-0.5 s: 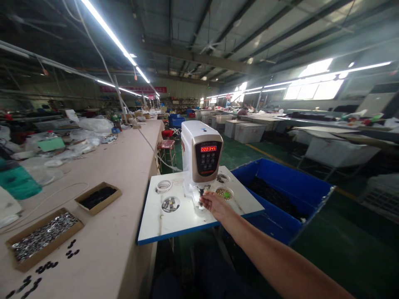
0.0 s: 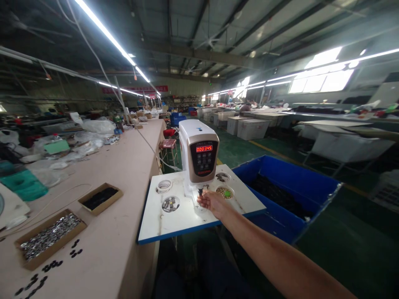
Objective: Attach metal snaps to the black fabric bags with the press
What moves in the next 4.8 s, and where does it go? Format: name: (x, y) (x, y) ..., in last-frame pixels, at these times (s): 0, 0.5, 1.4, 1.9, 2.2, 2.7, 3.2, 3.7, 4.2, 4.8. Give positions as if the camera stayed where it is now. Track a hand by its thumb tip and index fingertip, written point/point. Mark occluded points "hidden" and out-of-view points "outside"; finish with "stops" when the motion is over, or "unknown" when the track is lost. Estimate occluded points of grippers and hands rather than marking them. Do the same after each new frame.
black printed fabric bag: hidden (211, 293) (210, 255) (207, 243) (206, 238) (204, 234) stops
right hand: (202, 193)/(202, 193) outside/(201, 269) (212, 222)/(216, 229) (209, 206)/(206, 211) (206, 206)/(206, 209) (202, 196)/(202, 200) (201, 195)/(201, 199) stops

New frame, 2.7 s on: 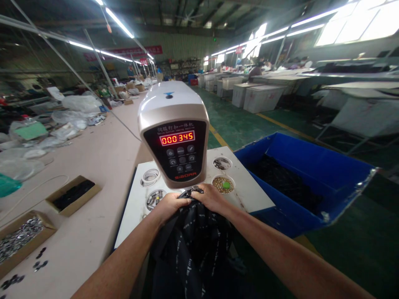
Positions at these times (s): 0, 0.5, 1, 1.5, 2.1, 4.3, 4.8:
black printed fabric bag: (193, 241) (192, 239) (193, 240) (194, 240) (193, 238) (295, 174) hidden
left hand: (192, 201)/(191, 202) (191, 199)/(191, 200) (193, 198)/(191, 201) (191, 200)/(189, 202) (188, 203)/(184, 206) unknown
right hand: (192, 193)/(194, 197) (192, 192)/(192, 195) (192, 192)/(192, 195) (192, 192)/(192, 195) (193, 189)/(193, 190) (320, 209)/(321, 205) unknown

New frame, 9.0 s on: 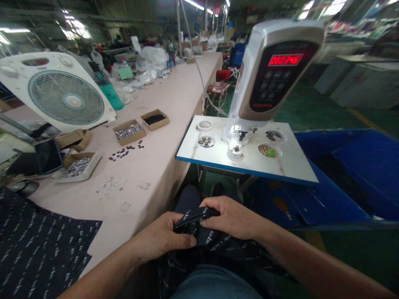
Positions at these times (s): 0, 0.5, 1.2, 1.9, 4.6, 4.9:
black printed fabric bag: (204, 241) (199, 240) (202, 241) (201, 219) hidden (210, 249)
small metal snap piece: hidden hidden hidden hidden (160, 170) (196, 211)
left hand: (196, 243)/(196, 240) (191, 223)/(193, 225) (191, 236)/(195, 232) (197, 225)/(202, 210) unknown
right hand: (204, 223)/(198, 220) (209, 232)/(189, 216) (201, 224)/(188, 210) (164, 197)/(158, 191) (160, 175)/(161, 173) (196, 212)/(197, 206)

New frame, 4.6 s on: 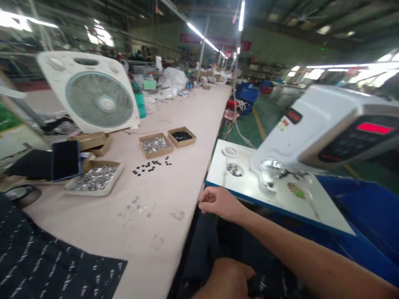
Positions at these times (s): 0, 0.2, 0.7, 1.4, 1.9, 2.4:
small metal snap piece: (200, 202) (247, 265) outside outside outside hidden
right hand: (201, 207)/(201, 205) (247, 267)/(245, 257) outside outside outside outside

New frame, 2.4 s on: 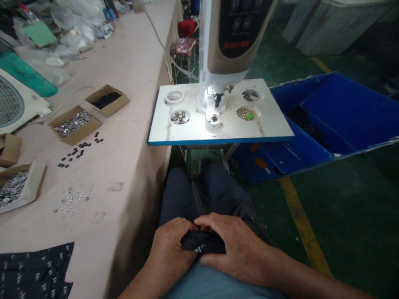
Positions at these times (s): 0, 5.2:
right hand: (205, 264)/(194, 227) (222, 104)/(225, 101)

